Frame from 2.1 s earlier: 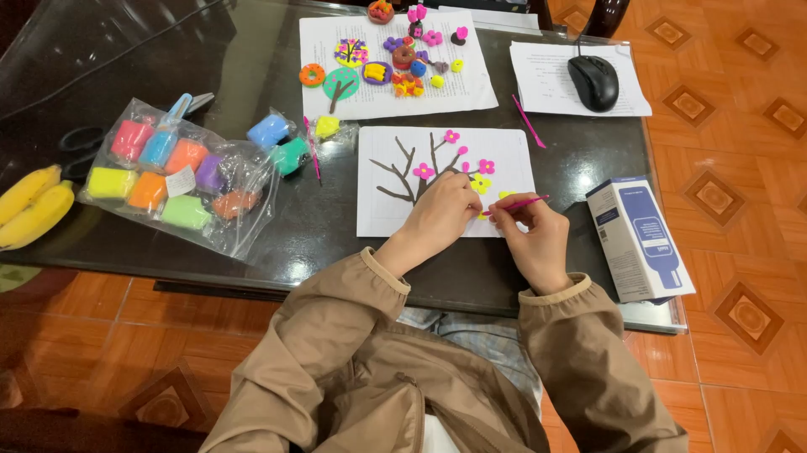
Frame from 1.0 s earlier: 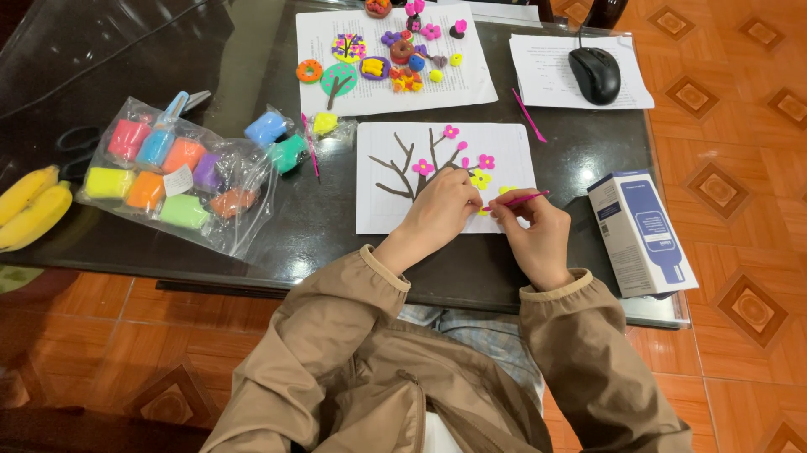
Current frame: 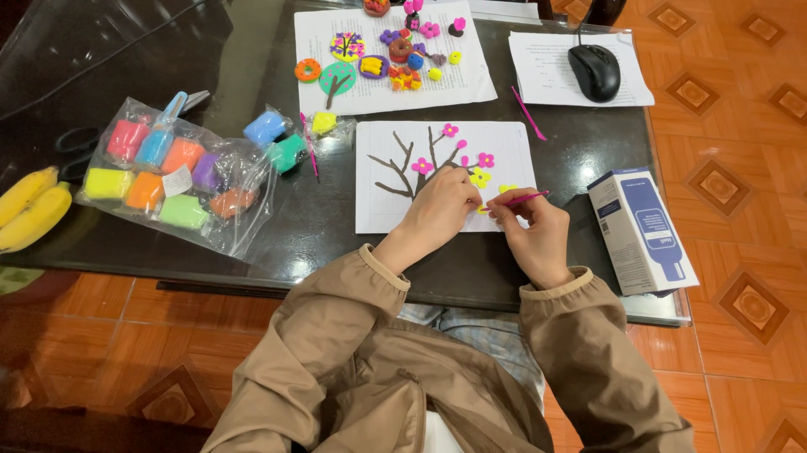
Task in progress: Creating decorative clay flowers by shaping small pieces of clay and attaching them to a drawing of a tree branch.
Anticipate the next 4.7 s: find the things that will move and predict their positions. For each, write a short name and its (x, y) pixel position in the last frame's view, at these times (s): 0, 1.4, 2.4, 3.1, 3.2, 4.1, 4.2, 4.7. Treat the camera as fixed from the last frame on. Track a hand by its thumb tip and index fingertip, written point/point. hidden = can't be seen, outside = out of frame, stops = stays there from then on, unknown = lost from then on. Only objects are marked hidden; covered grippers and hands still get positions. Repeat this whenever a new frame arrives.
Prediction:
pink sculpting tool: (516, 200) (519, 200) (557, 186) (599, 177) (594, 168) (559, 165) stops
small yellow clay petal: (483, 210) (485, 208) (485, 210) (485, 208) (488, 209) (513, 191) stops
left hand: (475, 207)/(475, 208) (480, 208)/(478, 207) (479, 207)/(479, 204) (478, 209)/(480, 204) (481, 210)/(482, 205) (508, 194)/(504, 189) stops
right hand: (494, 208)/(497, 200) (496, 205)/(501, 198) (539, 183)/(541, 177) (581, 175)/(582, 167) (579, 172)/(585, 161) (537, 193)/(540, 190) (537, 193)/(540, 190) (557, 183)/(573, 181)

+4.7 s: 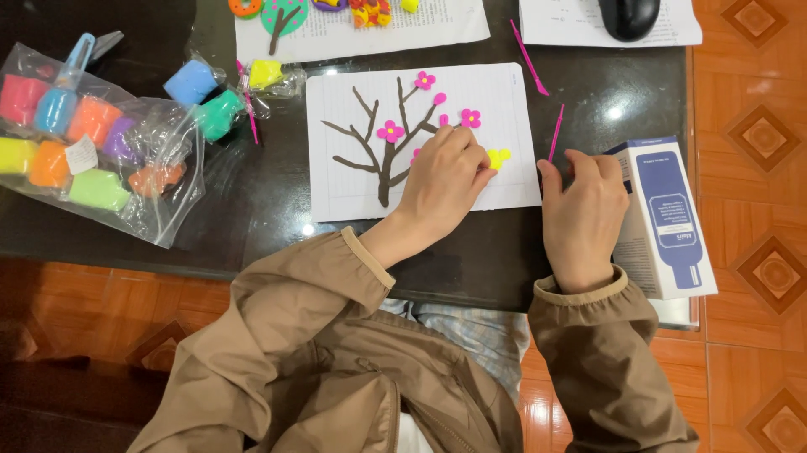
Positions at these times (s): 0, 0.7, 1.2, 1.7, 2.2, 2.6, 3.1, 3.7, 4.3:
pink sculpting tool: (555, 138) (546, 137) (546, 137) (546, 137) (546, 139) (553, 113) (554, 139) (550, 143) (550, 144)
left hand: (491, 170)/(481, 171) (489, 171)/(481, 166) (482, 171)/(477, 163) (486, 172)/(481, 163) (486, 169)/(479, 165) (487, 169)/(479, 165) (486, 167)/(482, 153) (487, 169)/(489, 156) (486, 169)/(488, 157)
right hand: (549, 160)/(570, 159) (530, 159)/(534, 155) (505, 173)/(507, 169) (501, 171)/(505, 167) (547, 167)/(565, 166) (549, 147)/(548, 144) (516, 146)/(521, 143) stops

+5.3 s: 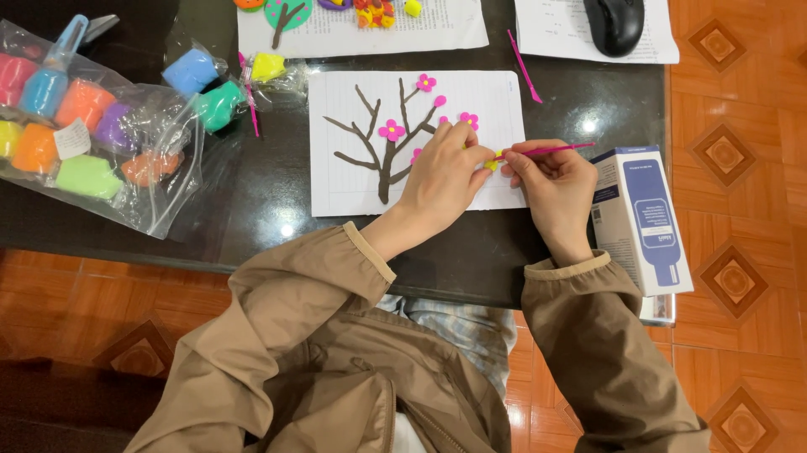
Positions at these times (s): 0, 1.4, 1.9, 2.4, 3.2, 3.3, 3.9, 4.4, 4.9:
pink sculpting tool: (546, 151) (584, 135) hidden hidden (302, 206) (263, 188) (283, 184) stops
yellow clay in plastic wrapper: (267, 68) (267, 68) (267, 68) (267, 68) (267, 68) (267, 68) (345, 66) (455, 98) (449, 116)
left hand: (485, 171)/(488, 160) (494, 163)/(490, 152) (467, 146)/(464, 141) (498, 168)/(495, 162) (175, 170)/(153, 158) (223, 119)/(220, 111) (346, 70)/(350, 51) (445, 104)/(452, 80) (453, 107)/(451, 90)
right hand: (508, 151)/(514, 149) (551, 140)/(554, 134) (532, 118)/(527, 106) unknown

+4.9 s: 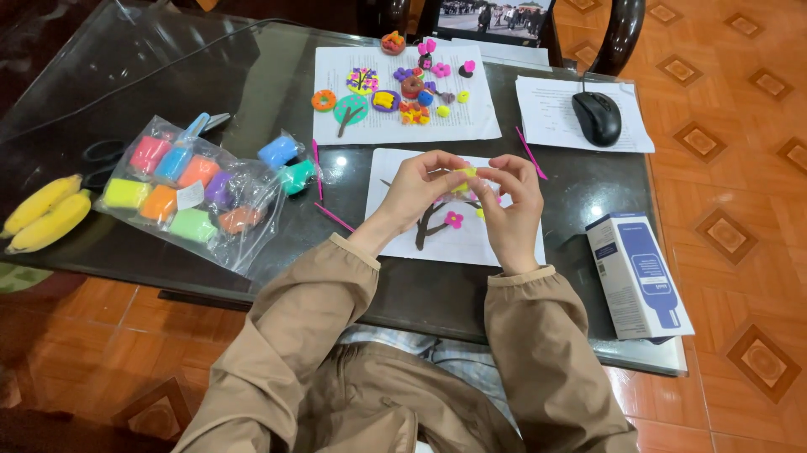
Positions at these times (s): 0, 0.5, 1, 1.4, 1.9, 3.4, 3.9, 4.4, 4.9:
yellow clay in plastic wrapper: (465, 180) (460, 186) (456, 184) (370, 139) hidden (337, 158) stops
left hand: (468, 176)/(466, 164) (466, 177)/(462, 168) (457, 174)/(454, 164) (379, 140)/(372, 120) (369, 126)/(364, 115) (423, 148)/(481, 142) (431, 135)/(487, 131) (421, 136)/(481, 136) (408, 143)/(468, 140)
right hand: (474, 176)/(476, 173) (469, 179)/(468, 178) (467, 181)/(463, 187) (438, 189)/(444, 189) (405, 199)/(413, 198) (407, 206)/(423, 136) (427, 189)/(447, 122) (424, 171)/(442, 111) (416, 199)/(423, 168)

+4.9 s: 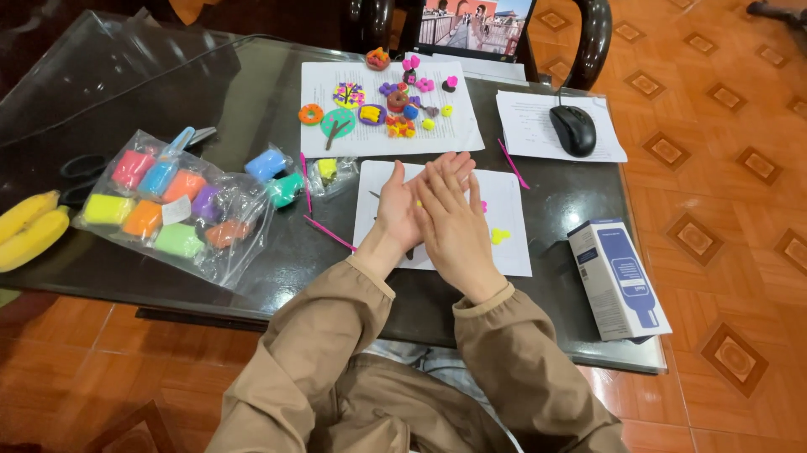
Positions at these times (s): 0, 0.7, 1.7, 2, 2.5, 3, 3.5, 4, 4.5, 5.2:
small yellow clay ball: (419, 204) hidden hidden hidden hidden hidden (501, 199) (499, 198) stops
left hand: (399, 154)/(457, 150) (406, 157)/(453, 160) (482, 255)/(473, 257) (479, 262)/(475, 260) stops
right hand: (409, 208)/(414, 178) (442, 206)/(446, 197) (522, 184)/(517, 182) (511, 203)/(505, 193) (518, 204)/(505, 191) (523, 210)/(507, 180) (522, 209)/(511, 172) (507, 199)/(512, 169) (501, 209)/(492, 182) (502, 207)/(494, 181)

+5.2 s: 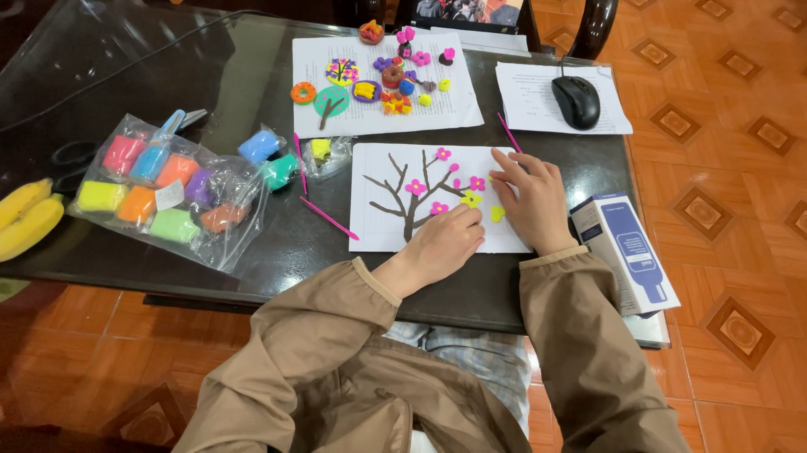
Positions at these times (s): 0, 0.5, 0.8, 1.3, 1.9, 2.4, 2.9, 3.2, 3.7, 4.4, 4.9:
white and blue carton: (627, 254) (627, 254) (627, 254) (627, 254) (627, 254) (627, 254) (547, 203) (524, 186) (527, 185) (541, 191) (526, 184)
small yellow clay ball: (492, 176) (492, 181) (473, 190) (478, 190) (503, 232) (499, 176) (499, 176) hidden hidden hidden hidden
left hand: (479, 238)/(475, 238) (468, 201)/(471, 196) (468, 193)/(470, 191) (472, 196)/(475, 197) (474, 238)/(473, 238) stops
right hand: (501, 181)/(492, 155) (494, 183)/(505, 148) (478, 195)/(490, 159) (485, 191)/(507, 150) (504, 228)/(510, 222) (549, 170)/(565, 154) (526, 194)/(539, 136) (501, 175)/(497, 137) (495, 173)/(497, 143) (509, 163)/(515, 134) (490, 170)/(494, 142)

